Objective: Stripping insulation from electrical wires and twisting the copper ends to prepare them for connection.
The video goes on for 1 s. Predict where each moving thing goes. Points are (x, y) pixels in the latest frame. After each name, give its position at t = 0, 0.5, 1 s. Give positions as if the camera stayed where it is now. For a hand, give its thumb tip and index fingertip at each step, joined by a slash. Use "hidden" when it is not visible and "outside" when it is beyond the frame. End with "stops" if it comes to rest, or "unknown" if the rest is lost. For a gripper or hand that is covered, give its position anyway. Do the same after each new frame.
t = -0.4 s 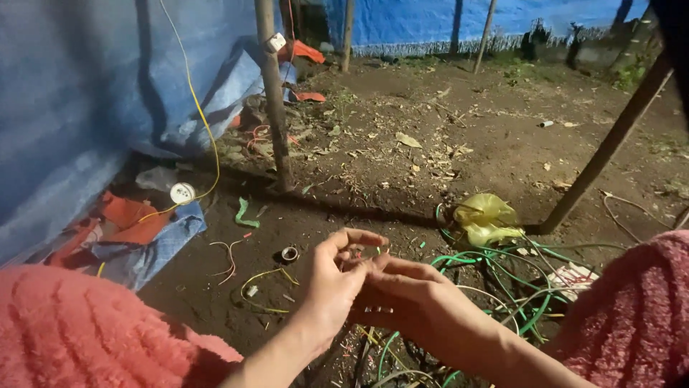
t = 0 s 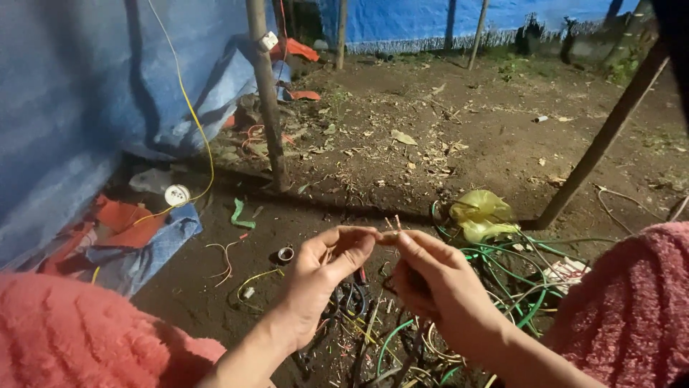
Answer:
dark cable with stripped copper ends: (403, 259) (409, 286) (411, 293)
left hand: (370, 249)/(373, 245) (367, 252)/(369, 244) (367, 275)/(366, 258)
right hand: (403, 238)/(379, 241) (386, 262)/(371, 273) (379, 273)/(375, 278)

